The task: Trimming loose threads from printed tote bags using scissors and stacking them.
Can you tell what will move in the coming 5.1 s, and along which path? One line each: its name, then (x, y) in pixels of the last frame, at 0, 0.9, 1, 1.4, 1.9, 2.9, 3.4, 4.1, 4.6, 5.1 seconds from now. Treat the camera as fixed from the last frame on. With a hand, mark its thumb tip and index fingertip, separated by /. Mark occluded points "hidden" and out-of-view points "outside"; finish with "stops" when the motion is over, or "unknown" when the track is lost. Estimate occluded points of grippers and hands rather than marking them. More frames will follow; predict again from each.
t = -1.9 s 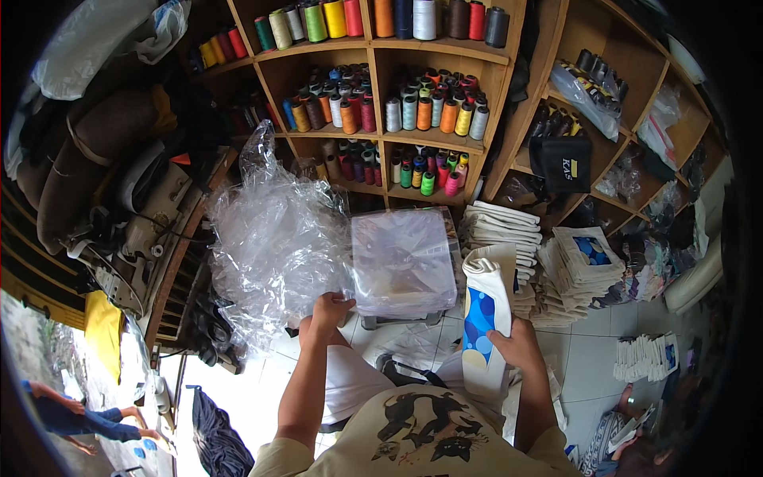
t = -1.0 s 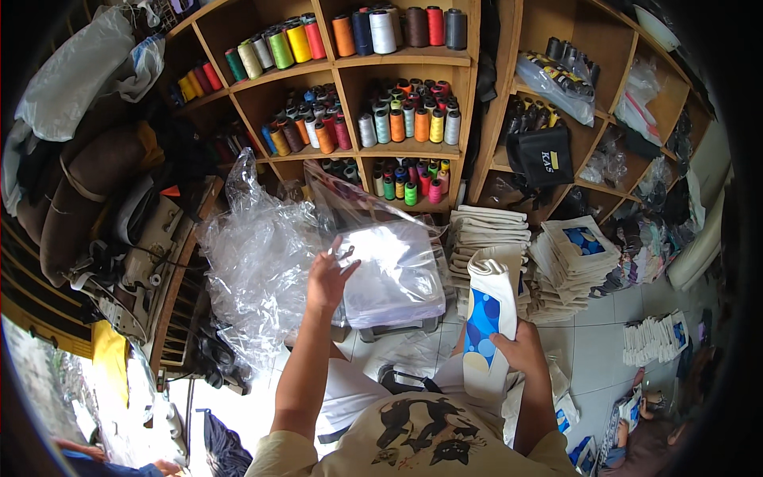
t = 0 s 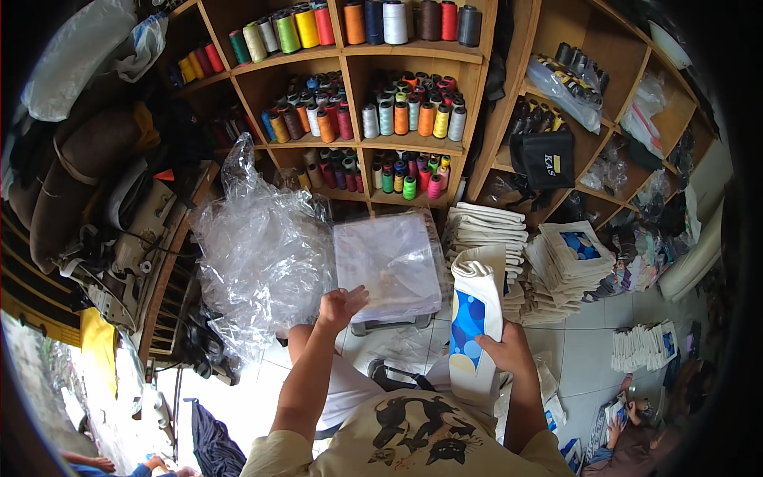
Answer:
cream tote bag with blue print: (476, 324) (477, 325) (475, 325) (477, 326) (480, 330) (479, 331) (477, 331) (404, 299) (403, 300) (413, 302)
left hand: (345, 290)/(345, 290) (350, 294)/(329, 284) (349, 299)/(327, 289) (368, 306)/(373, 297) (370, 301)/(376, 294) (364, 295)/(376, 292) (363, 288)/(368, 285) (383, 296)/(381, 290) (370, 280)/(364, 279) (368, 287)/(366, 284)
right hand: (479, 340)/(484, 319) (482, 337)/(484, 321) (480, 338)/(482, 322) (481, 341)/(484, 325) (483, 344)/(486, 329) (483, 345)/(484, 329) (481, 347)/(483, 328) (423, 340)/(434, 290) (410, 335)/(418, 296) (437, 340)/(444, 300)

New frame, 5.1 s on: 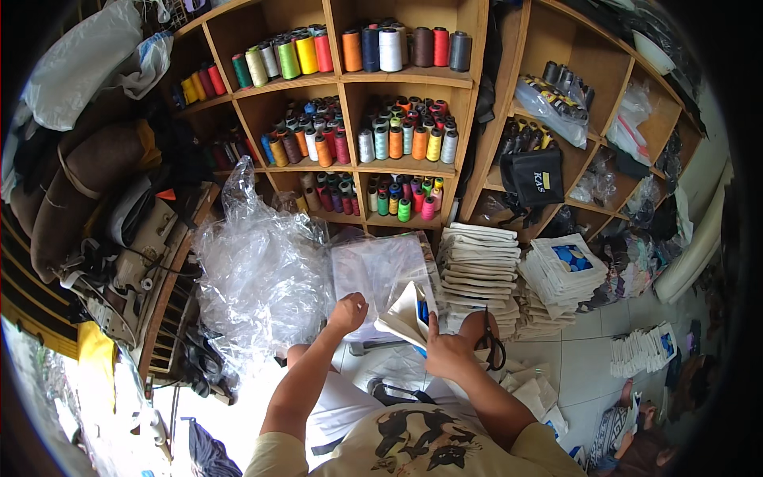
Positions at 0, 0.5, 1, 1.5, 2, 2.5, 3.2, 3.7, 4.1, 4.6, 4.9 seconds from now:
cream tote bag with blue print: (409, 318) (389, 317) (392, 314) (394, 309) (390, 306) (389, 304) (387, 304) (412, 338) (414, 331) (418, 334) (412, 330)
clear plastic packaging bag: (383, 280) (381, 282) (381, 282) (382, 284) (381, 284) (383, 283) (376, 281) (380, 289) (379, 289) (377, 289) (380, 300)
left hand: (364, 306)/(362, 303) (370, 305)/(369, 304) (365, 296)/(361, 299) (375, 309)/(374, 305) (360, 308)/(363, 302) (366, 297)/(367, 295) (369, 314)/(379, 305) (366, 319)/(340, 302) (370, 319)/(365, 313) (370, 309)/(369, 310) (388, 332)/(380, 333)
right hand: (434, 354)/(439, 316) (417, 346)/(406, 316) (410, 339)/(400, 316) (415, 337)/(407, 308) (416, 335)/(410, 293) (411, 329)/(410, 307) (408, 330)/(384, 297) (424, 335)/(403, 294) (423, 330)/(420, 282) (423, 330)/(419, 286) (421, 326)/(415, 289)

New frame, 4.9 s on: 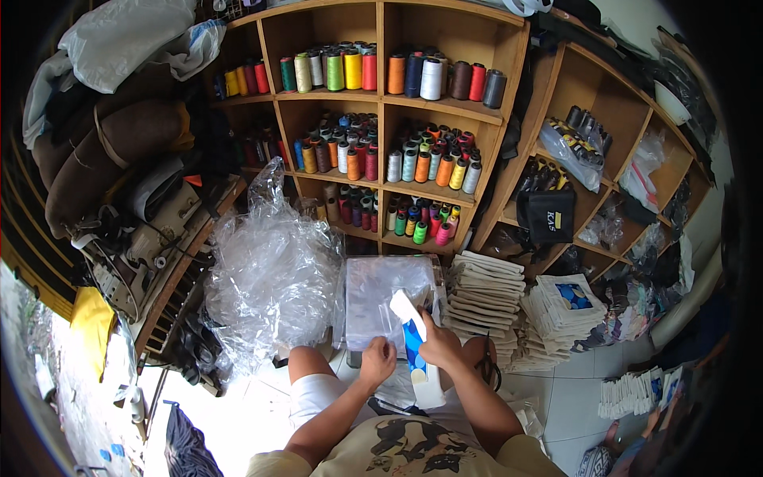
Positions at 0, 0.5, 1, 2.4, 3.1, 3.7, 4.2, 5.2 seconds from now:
cream tote bag with blue print: (417, 346) (396, 350) (397, 354) (388, 361) (385, 362) (390, 365) (389, 366) (401, 240)
clear plastic packaging bag: (390, 314) (393, 318) (390, 324) (388, 354) (386, 355) (390, 360) (389, 364) (401, 243)
left hand: (393, 346)/(385, 346) (376, 326)/(372, 329) (368, 312)/(362, 309) (371, 364)/(374, 362) (369, 367)/(368, 360) (349, 373)/(345, 380) (340, 404)/(338, 409) (349, 221)/(346, 231)
right hand: (427, 343)/(425, 307) (403, 347)/(413, 303) (400, 352)/(409, 308) (413, 353)/(418, 341) (407, 352)/(419, 343) (427, 376)/(434, 374) (432, 414)/(441, 410) (468, 214)/(467, 214)

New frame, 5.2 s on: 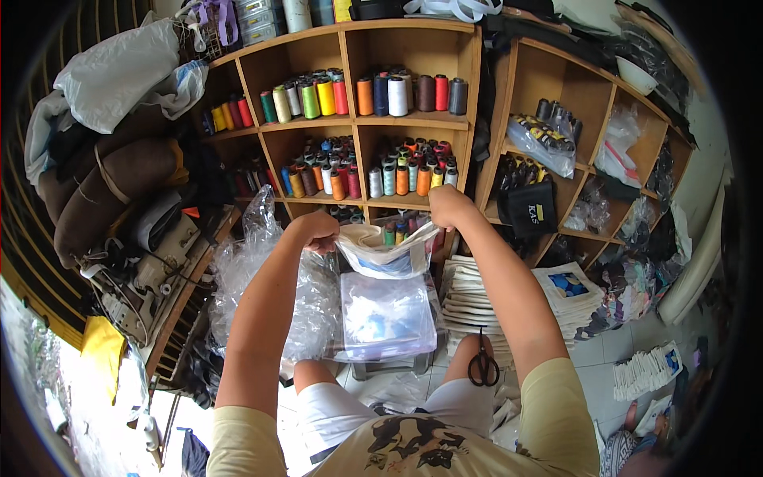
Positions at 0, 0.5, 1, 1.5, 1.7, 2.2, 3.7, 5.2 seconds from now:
cream tote bag with blue print: (386, 250) (383, 300) (383, 302) (382, 299) (384, 298) stops
clear plastic packaging bag: (386, 253) (383, 300) (384, 306) (383, 303) (385, 301) (382, 302) (383, 295) (383, 295)
left hand: (335, 237)/(333, 246) (333, 290)/(338, 303) (353, 348)/(356, 350) (363, 347)/(368, 348) (372, 347)/(379, 351) (367, 349)/(373, 355) (367, 340)/(365, 324) (364, 344)/(367, 338)
right hand: (444, 218)/(444, 219) (427, 269)/(430, 266) (419, 334)/(431, 330) (390, 347)/(390, 347) (375, 339)/(377, 338) (371, 336)/(374, 337) (393, 342)/(389, 325) (387, 355)/(379, 330)

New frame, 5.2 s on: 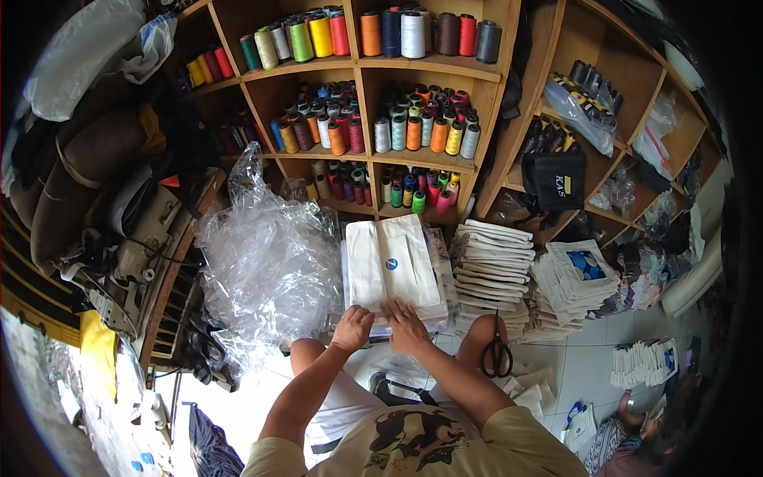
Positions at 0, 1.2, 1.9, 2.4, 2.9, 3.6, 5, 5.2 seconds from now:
left hand: (369, 321)/(372, 315) (386, 275)/(384, 254) (369, 321)/(377, 308) (375, 316)/(376, 312) (374, 313)/(372, 303) (370, 309)/(371, 303) (360, 327)/(349, 315) (360, 324)/(347, 318)
right hand: (394, 332)/(386, 304) (394, 333)/(386, 306) (397, 328)/(389, 303) (396, 325)/(389, 301) (400, 325)/(396, 300) (398, 329)/(388, 305) (386, 326)/(377, 314) (376, 327)/(372, 321)

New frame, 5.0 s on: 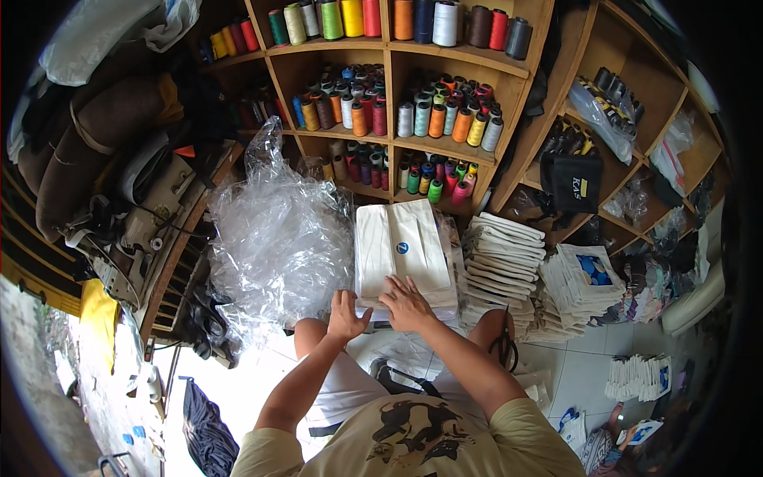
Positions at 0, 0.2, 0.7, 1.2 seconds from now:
right hand: (394, 311)/(386, 298) (384, 311)/(381, 304) (368, 309)/(367, 306) (362, 313)/(366, 306)

